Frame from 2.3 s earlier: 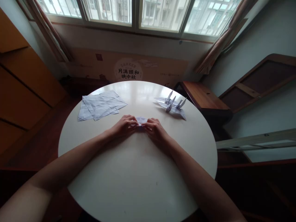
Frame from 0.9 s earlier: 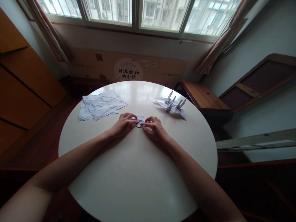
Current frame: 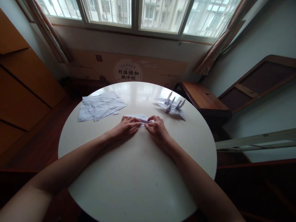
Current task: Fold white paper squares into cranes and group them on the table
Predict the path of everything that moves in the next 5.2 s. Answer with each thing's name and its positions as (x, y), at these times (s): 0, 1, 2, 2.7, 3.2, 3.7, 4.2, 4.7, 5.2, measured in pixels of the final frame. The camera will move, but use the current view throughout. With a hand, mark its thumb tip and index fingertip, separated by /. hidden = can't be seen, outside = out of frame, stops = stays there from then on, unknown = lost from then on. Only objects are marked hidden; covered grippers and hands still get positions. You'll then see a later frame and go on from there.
left hand: (137, 128)/(143, 125) (137, 127)/(140, 122) (134, 124)/(138, 124) (135, 125)/(140, 125) (139, 130)/(139, 129) (138, 127)/(140, 127) (137, 127)/(141, 127) stops
right hand: (145, 125)/(144, 128) (142, 132)/(139, 129) (148, 124)/(147, 121) (147, 126)/(144, 123) (145, 127)/(146, 132) (142, 127)/(141, 129) (143, 128)/(140, 126) (144, 125)/(146, 133) (144, 126)/(147, 133)

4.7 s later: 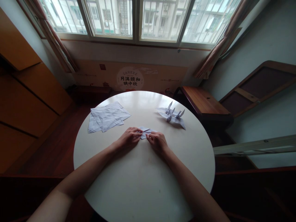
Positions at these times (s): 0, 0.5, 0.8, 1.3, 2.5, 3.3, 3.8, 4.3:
partly folded white paper crane: (144, 133) (145, 133) (145, 133) (144, 133) (145, 134) (144, 131) (140, 134) (139, 135)
left hand: (140, 137)/(144, 136) (142, 139)/(145, 137) (142, 139)/(146, 136) (142, 139)/(146, 135) (142, 143)/(147, 133) (139, 131)/(141, 130) (137, 132)/(138, 129) (138, 132)/(138, 126)
right hand: (147, 134)/(149, 141) (147, 135)/(150, 141) (147, 135)/(149, 141) (146, 136)/(145, 135) (148, 134)/(147, 134) (152, 132)/(152, 125) (145, 138)/(142, 132) (144, 139)/(141, 137)

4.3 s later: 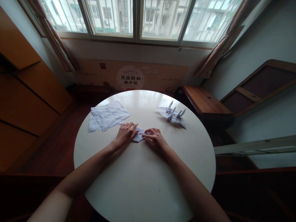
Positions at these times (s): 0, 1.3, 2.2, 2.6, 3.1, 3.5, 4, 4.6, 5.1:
left hand: (138, 131)/(139, 125) (142, 136)/(143, 134) (141, 137)/(144, 137) (140, 136)/(143, 137) (140, 136)/(143, 137) (140, 134)/(141, 131) (141, 134)/(144, 132) (141, 136)/(146, 133) (142, 140)/(144, 139)
right hand: (145, 138)/(142, 137) (146, 137)/(144, 137) (147, 138)/(142, 136) (146, 139)/(143, 138) (147, 136)/(149, 140) (144, 140)/(141, 136) (146, 138)/(142, 136) (146, 139)/(142, 136) (145, 140)/(142, 139)

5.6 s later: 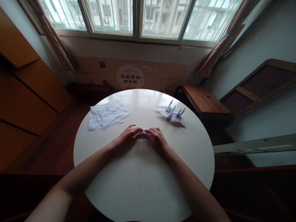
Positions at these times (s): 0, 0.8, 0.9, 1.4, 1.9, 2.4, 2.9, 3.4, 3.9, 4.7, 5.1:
partly folded white paper crane: (144, 133) (145, 132) (145, 132) (145, 131) (145, 131) (145, 130) (142, 128) (144, 125) (139, 128) (140, 130) (141, 131)
left hand: (141, 134)/(144, 133) (140, 136)/(142, 137) (140, 136)/(143, 137) (141, 135)/(140, 136) (142, 134)/(143, 134) (143, 133)/(142, 135) (141, 130)/(141, 131) (141, 128)/(142, 128) (140, 127)/(137, 125) (140, 128)/(136, 130) (141, 128)/(139, 129)
right hand: (146, 135)/(142, 132) (146, 134)/(146, 137) (148, 133)/(147, 137) (154, 128)/(151, 126) (150, 130)/(148, 129) (147, 133)/(145, 131) (144, 127)/(142, 125) (147, 127)/(147, 123) (141, 128)/(143, 128) (143, 127)/(142, 128) (144, 127)/(144, 129)

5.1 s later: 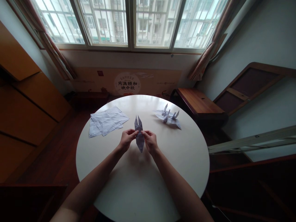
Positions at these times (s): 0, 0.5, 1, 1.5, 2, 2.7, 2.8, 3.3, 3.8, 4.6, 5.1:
partly folded white paper crane: (139, 134) (138, 136) (141, 134) (142, 134) (139, 134) (139, 135) (138, 136) (138, 136) (139, 132) (140, 133) (138, 126)
left hand: (139, 132)/(137, 133) (139, 131)/(137, 130) (140, 139)/(142, 131) (138, 140)/(142, 131) (139, 135)/(140, 133) (139, 132)/(138, 129) (139, 133)/(138, 130) (137, 130)/(133, 125) (139, 132)/(139, 131) (138, 135)/(138, 129) (138, 132)/(135, 124)

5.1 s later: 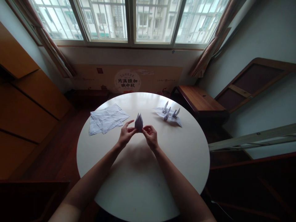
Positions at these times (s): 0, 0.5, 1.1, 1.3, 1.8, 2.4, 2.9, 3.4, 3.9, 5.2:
partly folded white paper crane: (139, 123) (140, 124) (143, 123) (142, 124) (140, 126) (140, 126) (140, 127) (139, 129) (140, 129) (143, 135)
left hand: (139, 129)/(135, 122) (139, 129)/(137, 130) (141, 131)/(142, 128) (140, 130)/(141, 127) (138, 129)/(136, 124) (140, 131)/(137, 124) (138, 130)/(138, 129) (139, 131)/(138, 128) (140, 131)/(138, 123) (141, 139)/(142, 128)
right hand: (142, 129)/(144, 129) (142, 130)/(142, 129) (140, 130)/(141, 129) (142, 129)/(142, 128) (142, 129)/(144, 125) (142, 129)/(144, 125) (141, 130)/(143, 127) (141, 131)/(141, 127) (141, 131)/(143, 122) (150, 126)/(150, 128)

